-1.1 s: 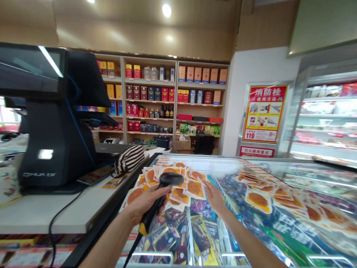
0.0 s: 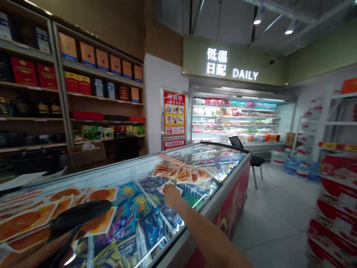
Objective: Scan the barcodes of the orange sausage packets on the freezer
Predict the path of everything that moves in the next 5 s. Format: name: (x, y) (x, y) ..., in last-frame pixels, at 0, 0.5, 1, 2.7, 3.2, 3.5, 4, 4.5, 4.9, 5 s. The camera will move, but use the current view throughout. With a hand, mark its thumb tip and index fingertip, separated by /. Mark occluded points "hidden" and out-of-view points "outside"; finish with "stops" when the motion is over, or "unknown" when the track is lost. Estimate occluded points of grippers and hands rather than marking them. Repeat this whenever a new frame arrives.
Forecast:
black and yellow barcode scanner: hidden (44, 253) (53, 248) (64, 224) (62, 231) (29, 258) outside outside outside outside
orange sausage packet: (169, 188) (146, 189) (141, 190) (18, 231) stops
orange sausage packet: hidden hidden hidden hidden (155, 179) (154, 185) (139, 183) (121, 193) (117, 193) (115, 194)
right hand: (168, 197)/(166, 191) (155, 187)/(153, 181) (150, 190)/(150, 181) unknown

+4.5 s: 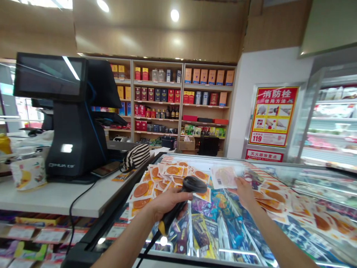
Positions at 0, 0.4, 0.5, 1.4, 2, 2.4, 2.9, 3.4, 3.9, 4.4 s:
black and yellow barcode scanner: (187, 194) (185, 190) (179, 189) (171, 193) (187, 192) (186, 191) (193, 195) (203, 197) (201, 197) (198, 197)
orange sausage packet: (224, 177) (222, 176) (221, 176) (187, 200) (187, 200) (187, 200) hidden hidden hidden hidden
orange sausage packet: hidden hidden hidden (260, 209) (259, 204) (231, 179) stops
left hand: (192, 194)/(189, 201) (189, 190)/(185, 197) (185, 188)/(180, 195) (178, 192)/(175, 200) (194, 190)/(190, 198) (191, 191)/(189, 197) (199, 197)/(194, 204) (210, 200)/(204, 207) (207, 199)/(202, 205) (203, 198)/(199, 204)
right hand: (234, 178)/(232, 179) (232, 175)/(228, 176) (230, 176)/(226, 176) (220, 195)/(219, 187) (250, 191)/(249, 193) (240, 176)/(238, 183) unknown

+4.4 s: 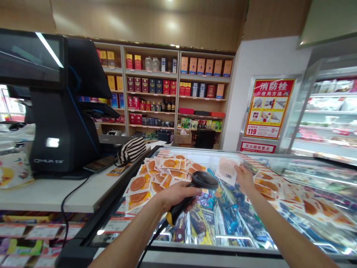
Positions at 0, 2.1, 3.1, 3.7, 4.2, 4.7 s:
black and yellow barcode scanner: (196, 190) (190, 185) (186, 178) (123, 187) (137, 186) (197, 186)
orange sausage packet: (228, 170) (195, 199) stops
orange sausage packet: hidden (233, 174) (232, 177) (175, 176) (165, 186) (167, 189)
left hand: (202, 191)/(197, 197) (196, 183)/(194, 190) (192, 176)/(190, 182) (132, 182)/(131, 191) (146, 183)/(144, 190) (202, 184)/(199, 193)
right hand: (235, 165)/(232, 170) (241, 173)/(237, 172) (237, 176)/(233, 175) (180, 177)/(175, 171) (181, 185)/(175, 178) (256, 193)/(256, 190)

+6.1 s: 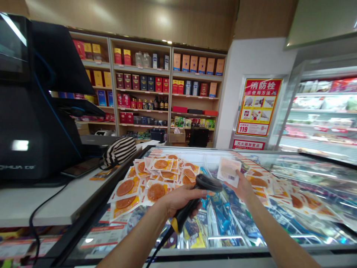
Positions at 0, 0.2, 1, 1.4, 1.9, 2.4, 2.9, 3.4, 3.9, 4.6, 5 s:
black and yellow barcode scanner: (199, 191) (200, 193) (111, 194) (152, 187) (192, 189) (192, 189) (196, 187) (195, 187) (194, 188) (191, 184) (192, 181)
orange sausage packet: (229, 171) (229, 171) (163, 180) (171, 182) stops
orange sausage packet: (248, 198) (248, 198) (248, 198) (248, 198) (252, 196) (261, 205) (265, 212) (264, 213) (269, 218) (235, 176) (233, 175)
left hand: (207, 192)/(205, 198) (207, 192)/(203, 200) (121, 187)/(121, 197) (159, 184)/(157, 194) (199, 188)/(197, 198) (201, 188)/(197, 200) (204, 186)/(199, 195) (201, 186)/(199, 192) (201, 187)/(198, 196) (197, 182)/(196, 190) (199, 178)/(199, 187)
right hand: (236, 171)/(232, 168) (236, 172)/(232, 169) (171, 185)/(166, 178) (199, 185)/(196, 174) (248, 200)/(250, 188) (268, 203)/(266, 200) (283, 232)/(255, 205) (267, 223)/(256, 205) (283, 233)/(263, 209) (239, 182)/(236, 177) (236, 181)/(235, 174)

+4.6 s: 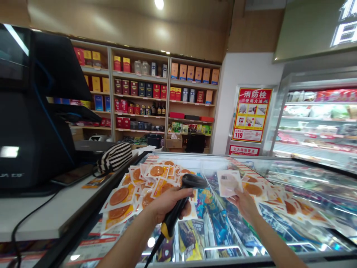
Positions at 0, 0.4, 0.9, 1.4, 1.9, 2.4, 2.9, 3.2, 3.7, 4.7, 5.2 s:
black and yellow barcode scanner: (186, 191) (188, 189) (158, 183) (103, 197) (148, 191) (182, 191) (184, 190) (189, 189) (171, 182) (170, 188) (193, 190)
orange sausage packet: (229, 183) (228, 181) (209, 179) (163, 193) (166, 195) hidden hidden hidden hidden hidden hidden
orange sausage packet: (254, 190) (254, 190) (254, 190) (254, 190) (254, 190) (249, 188) (225, 182) (225, 182) (215, 178) hidden hidden
orange sausage packet: (252, 189) (252, 189) (252, 189) (252, 189) (252, 189) (252, 189) (252, 189) (252, 189) (252, 189) (252, 189) (244, 189)
left hand: (192, 189)/(192, 197) (195, 185)/(194, 194) (166, 180)/(162, 188) (116, 190)/(112, 202) (155, 187)/(153, 197) (189, 188)/(187, 194) (193, 187)/(190, 194) (196, 187)/(193, 193) (179, 180)/(176, 187) (177, 185)/(173, 195) (200, 188)/(195, 195)
right hand: (235, 189)/(231, 183) (231, 187)/(230, 180) (215, 183)/(212, 179) (177, 182)/(171, 176) (207, 191)/(202, 179) (242, 193)/(240, 192) (231, 181)/(226, 180) (231, 180)/(226, 179) (221, 177)/(217, 177) (228, 185)/(229, 177) (247, 195)/(244, 188)

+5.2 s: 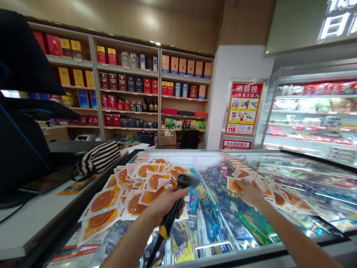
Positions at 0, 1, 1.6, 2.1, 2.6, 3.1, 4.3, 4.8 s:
black and yellow barcode scanner: (181, 191) (181, 192) (181, 192) (189, 192) (159, 187) (133, 194) (180, 191) (189, 192)
orange sausage packet: (235, 185) hidden (224, 171) (217, 173) (202, 173) (154, 184) stops
orange sausage packet: hidden hidden (249, 186) (249, 186) (249, 186) (249, 186) (225, 174) (216, 174)
left hand: (188, 188)/(184, 195) (188, 190)/(185, 197) (188, 189)/(187, 196) (197, 191)/(195, 200) (167, 184)/(163, 193) (141, 188)/(138, 198) (188, 187)/(185, 195) (197, 188)/(194, 196)

